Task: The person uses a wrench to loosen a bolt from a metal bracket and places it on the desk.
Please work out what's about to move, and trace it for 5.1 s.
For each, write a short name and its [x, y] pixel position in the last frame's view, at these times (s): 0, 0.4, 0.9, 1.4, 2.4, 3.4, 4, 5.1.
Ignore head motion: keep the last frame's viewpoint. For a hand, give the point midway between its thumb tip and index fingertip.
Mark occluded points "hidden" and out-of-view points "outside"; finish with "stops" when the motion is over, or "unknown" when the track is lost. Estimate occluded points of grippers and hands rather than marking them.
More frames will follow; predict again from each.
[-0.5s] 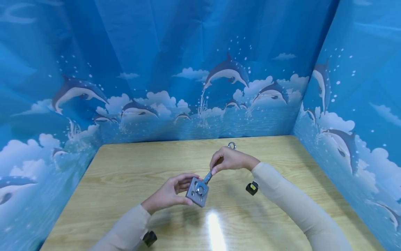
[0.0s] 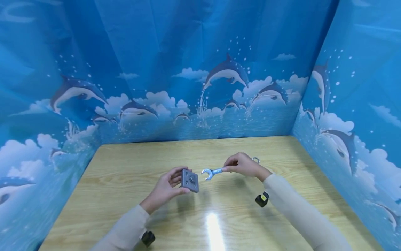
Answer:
gray square metal bracket: [190, 181] [185, 176] [185, 176] [185, 175] [193, 172] [197, 172] stops
silver combination wrench: [230, 168] [241, 180] [244, 185] [247, 185] stops
metal hex bolt: [192, 180] [187, 176] [187, 175] [187, 174] [196, 171] [200, 172] stops
left hand: [188, 179] [183, 174] [184, 173] [184, 172] [193, 169] [199, 170] stops
right hand: [223, 170] [235, 178] [238, 183] [241, 184] [228, 174] [199, 171] stops

